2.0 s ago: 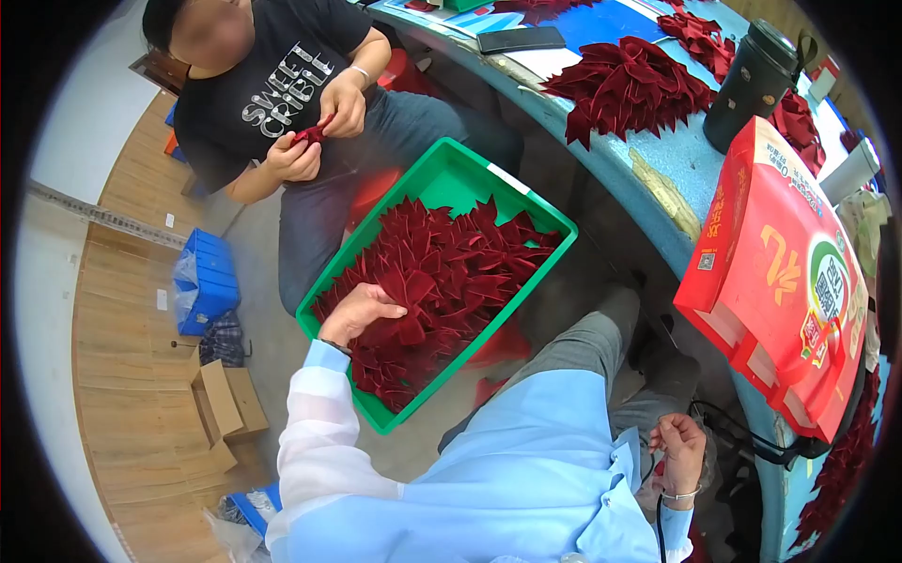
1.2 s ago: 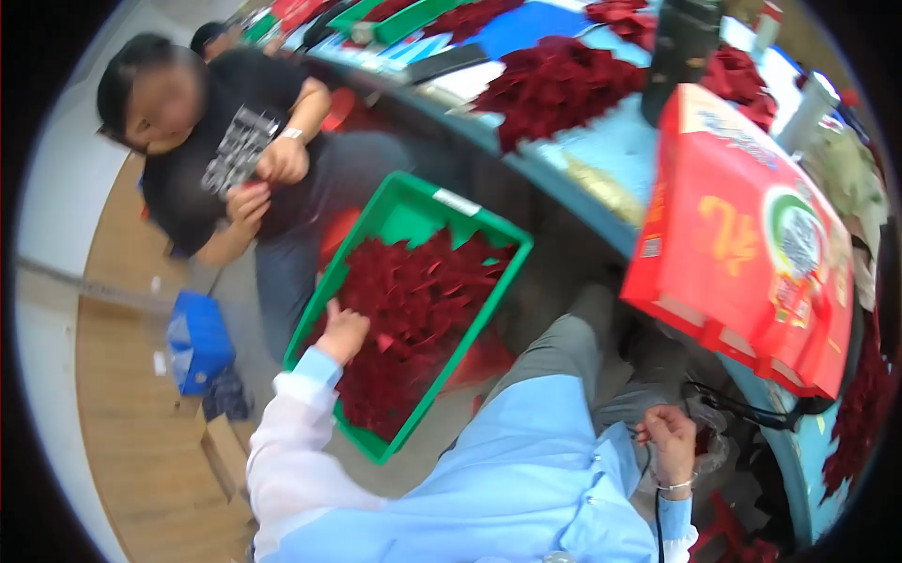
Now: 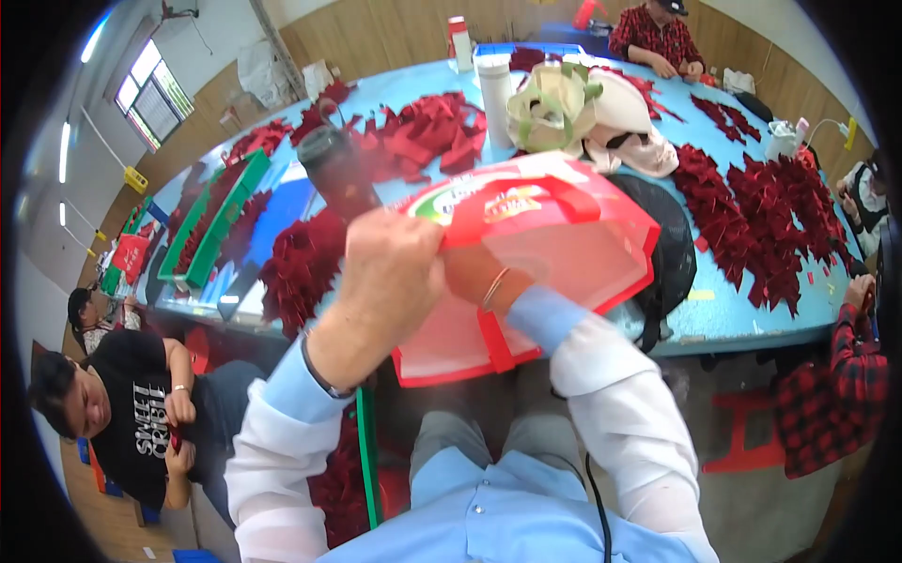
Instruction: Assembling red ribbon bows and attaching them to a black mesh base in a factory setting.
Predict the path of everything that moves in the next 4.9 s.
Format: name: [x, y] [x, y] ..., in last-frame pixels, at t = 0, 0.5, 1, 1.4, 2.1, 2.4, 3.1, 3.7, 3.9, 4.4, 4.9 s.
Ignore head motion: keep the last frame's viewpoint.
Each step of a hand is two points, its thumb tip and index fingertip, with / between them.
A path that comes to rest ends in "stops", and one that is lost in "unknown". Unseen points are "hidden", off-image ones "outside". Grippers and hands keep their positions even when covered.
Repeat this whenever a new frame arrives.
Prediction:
red printed gift bag: [521, 260] [512, 261] [474, 198] outside [435, 48] [449, 75] [448, 87] [452, 92] stops
dark red ribbon bow: hidden hidden [651, 422] [708, 332] [649, 308] [639, 301] [636, 114] [635, 122] [641, 94] outside [669, 42]
pale pink sun hat with flaps: [627, 124] [627, 124] [627, 124] [627, 124] [627, 124] [627, 124] [627, 124] [612, 126] [611, 109] [615, 51] [616, 101]
black visor: [630, 139] [630, 139] [630, 139] [630, 139] [630, 139] [630, 139] [630, 139] [630, 139] [614, 101] outside [622, 41]
left hand: [436, 250]/[429, 245] [424, 242]/[419, 237] [320, 21]/[318, 24] outside [379, 26]/[373, 31] [405, 41]/[401, 43] [426, 49]/[419, 52] [429, 58]/[427, 58] [418, 59]/[417, 60] [412, 60]/[409, 63] [419, 69]/[417, 68]
right hand: [433, 269]/[427, 259] [429, 295]/[422, 287] [641, 426]/[675, 373] [710, 333]/[726, 309] [655, 316]/[663, 291] [647, 309]/[651, 286] [626, 127]/[650, 103] [630, 126]/[637, 126] [631, 91]/[637, 98] outside [653, 39]/[661, 47]

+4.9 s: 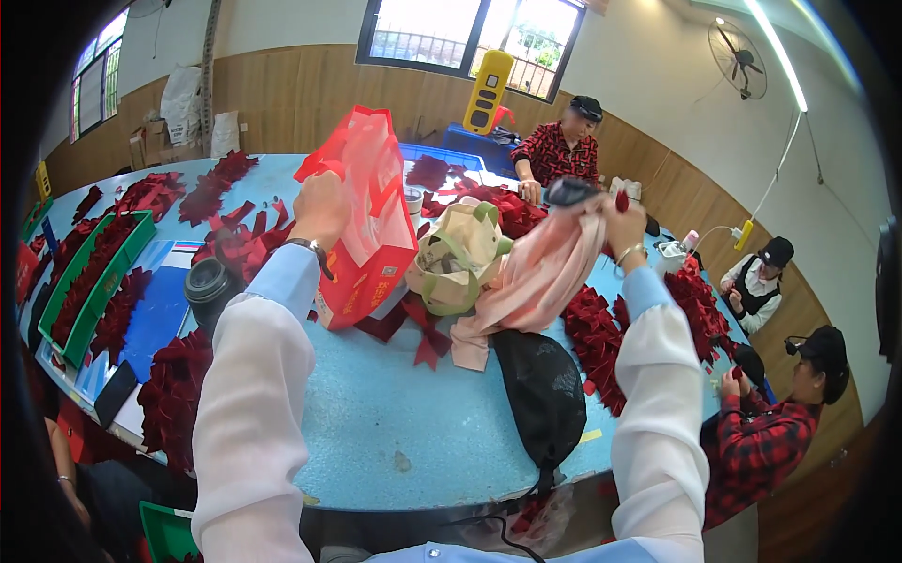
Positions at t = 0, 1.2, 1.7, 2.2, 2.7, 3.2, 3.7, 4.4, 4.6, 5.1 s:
red printed gift bag: [361, 222] [383, 220] [362, 222] [320, 258] [344, 270] [354, 223] [338, 223] [362, 240] [370, 237] [367, 233]
dark red ribbon bow: [622, 203] [530, 264] [688, 120] [536, 33] [476, 136] [426, 237] [372, 219] [553, 270] [556, 278] [629, 181]
pale pink sun hat with flaps: [547, 265] [512, 295] [596, 167] [381, 64] [362, 207] [346, 267] [348, 262] [372, 246] stops
black visor: [569, 193] [546, 252] [593, 287] [582, 292] [571, 298] [571, 298] [571, 298] [571, 298] [562, 294] [579, 213]
left hand: [333, 194]/[331, 189] [358, 193]/[354, 191] [332, 197]/[328, 195] [304, 207]/[302, 202] [320, 196]/[303, 198] [303, 200]/[297, 202] [301, 202]/[297, 204] [315, 197]/[308, 201] [324, 194]/[313, 200] [323, 192]/[307, 201]
right hand: [606, 198]/[609, 206] [523, 270]/[532, 264] [648, 105]/[650, 111] [494, 5]/[488, 9] [363, 194]/[373, 184] [399, 253]/[419, 258] [355, 229]/[353, 228] [543, 265]/[549, 269] [563, 279]/[568, 275] [620, 180]/[629, 181]

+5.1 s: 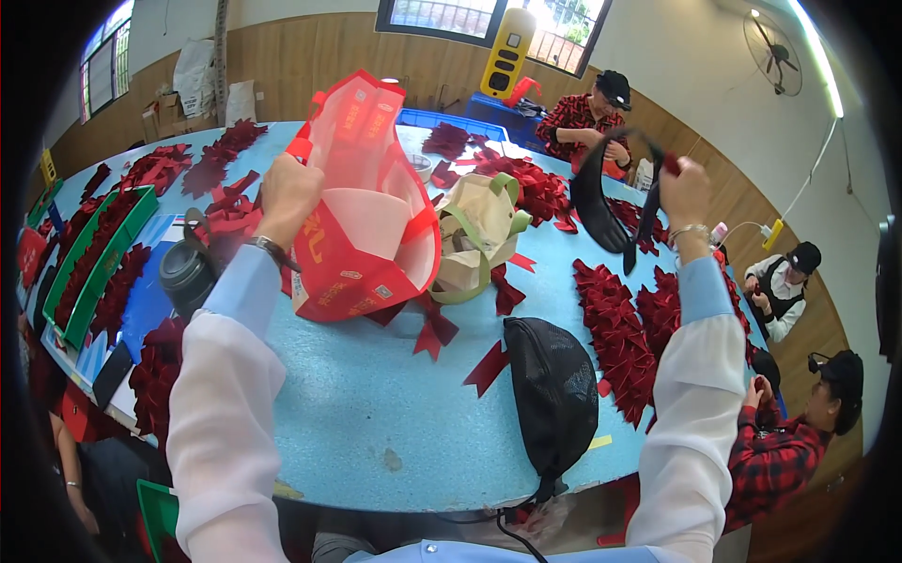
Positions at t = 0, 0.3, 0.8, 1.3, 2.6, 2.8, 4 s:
red printed gift bag: [362, 208] [370, 216] [372, 222] [371, 219] [385, 218] stops
dark red ribbon bow: [671, 166] [619, 61] [398, 138] [422, 233] [473, 484] outside [361, 511]
black visor: [613, 197] [530, 86] [380, 197] [380, 197] hidden hidden hidden
dark red ribbon bow: [506, 291] [506, 291] [506, 291] [506, 291] [506, 291] [506, 291] [489, 318]
left hand: [312, 161]/[296, 171] [306, 179]/[296, 175] [288, 187]/[265, 182] [316, 183]/[311, 194] [421, 534]/[420, 504] outside [359, 534]/[365, 520]
right hand: [661, 164]/[670, 166] [592, 64]/[594, 71] [378, 147]/[401, 146] [409, 251]/[423, 252] [490, 452]/[451, 467] [458, 547]/[426, 550] [475, 308]/[479, 299]

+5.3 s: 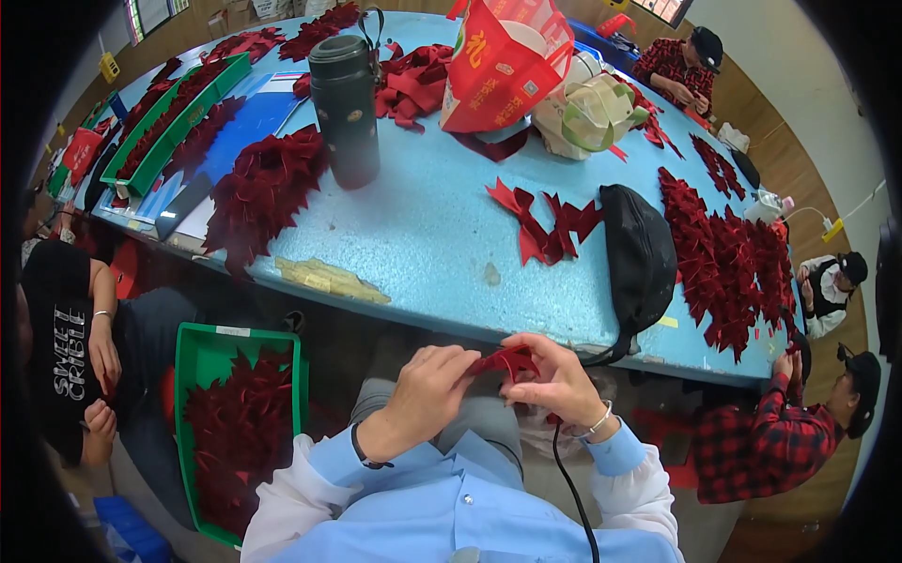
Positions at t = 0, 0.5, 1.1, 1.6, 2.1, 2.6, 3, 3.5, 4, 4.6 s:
dark red ribbon bow: [507, 365] [485, 385] [472, 395] [473, 379] [475, 380] [483, 387] [468, 402] [450, 359] [458, 376] [463, 373]
left hand: [467, 377]/[473, 350] [447, 410]/[451, 386] [473, 407]/[475, 396] [482, 395]/[482, 383] [484, 403]/[481, 392] [478, 392]/[480, 385] [473, 404]/[467, 400] [445, 359]/[445, 346] [463, 376]/[461, 363] [463, 372]/[457, 355]
right hand: [510, 380]/[506, 353] [507, 402]/[513, 386] [501, 409]/[503, 387] [491, 373]/[488, 363] [483, 382]/[484, 373] [483, 385]/[482, 377] [476, 373]/[476, 369] [468, 399]/[468, 396] [492, 366]/[488, 366] [496, 376]/[491, 374]

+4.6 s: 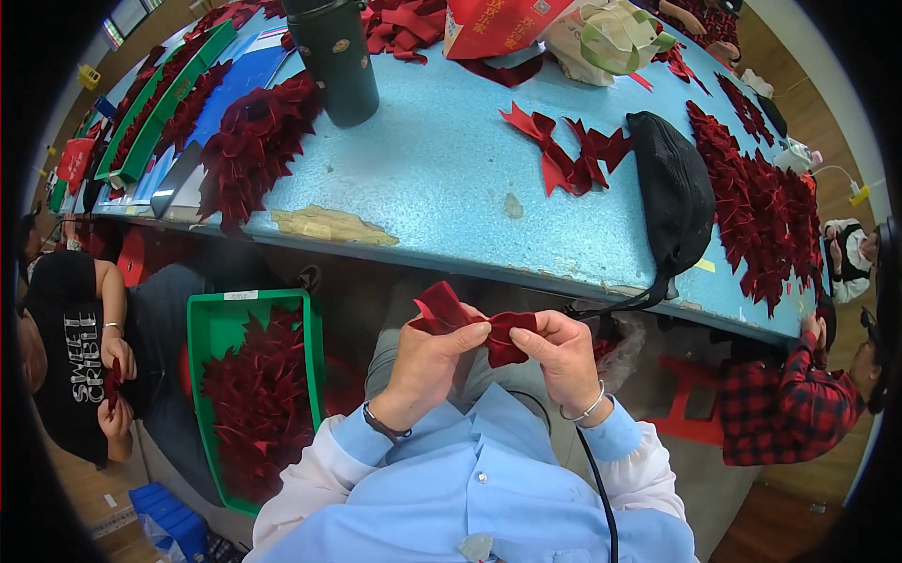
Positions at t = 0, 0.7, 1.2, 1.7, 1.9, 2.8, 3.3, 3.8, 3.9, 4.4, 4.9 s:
dark red ribbon bow: [482, 328] [498, 332] [514, 326] [523, 319] [525, 320] [529, 319] [518, 331] [520, 328] [526, 317] [538, 306] [518, 322]
left hand: [483, 327]/[474, 307] [474, 315]/[484, 313] [479, 317]/[483, 307] [491, 337]/[496, 332] [486, 331]/[493, 329] [489, 316]/[493, 321] [474, 294]/[479, 291] [484, 258]/[490, 256] [477, 276]/[484, 277] [469, 329]/[472, 318] [496, 347]/[502, 337]
right hand: [521, 330]/[516, 327] [526, 337]/[524, 333] [516, 333]/[509, 316] [526, 318]/[527, 297] [517, 328]/[517, 305] [525, 324]/[535, 300] [509, 342]/[515, 312] [511, 338]/[514, 313] [521, 325]/[524, 303] [536, 309]/[541, 290] [520, 320]/[526, 303]

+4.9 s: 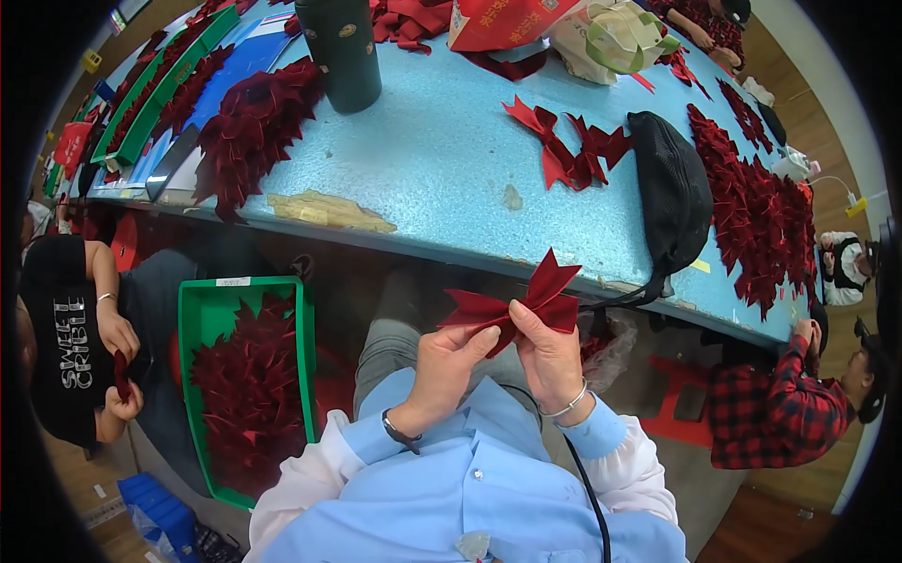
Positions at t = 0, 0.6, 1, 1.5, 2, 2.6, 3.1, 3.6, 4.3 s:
dark red ribbon bow: [517, 310] [510, 306] [481, 318] [466, 315] [456, 331] [254, 364] [195, 427] hidden hidden
left hand: [494, 335]/[499, 325] [474, 324]/[486, 328] [474, 320]/[479, 308] [486, 318]/[489, 312] [468, 325]/[471, 318] [256, 354]/[262, 356] [185, 426]/[188, 423] [214, 430]/[221, 428] [499, 369]/[500, 369]
right hand: [520, 307]/[526, 290] [510, 318]/[513, 297] [490, 340]/[486, 322] [498, 330]/[495, 325] [490, 335]/[492, 330] [528, 364]/[532, 359] [523, 382]/[527, 383] [587, 339]/[585, 342] [566, 448]/[568, 455]

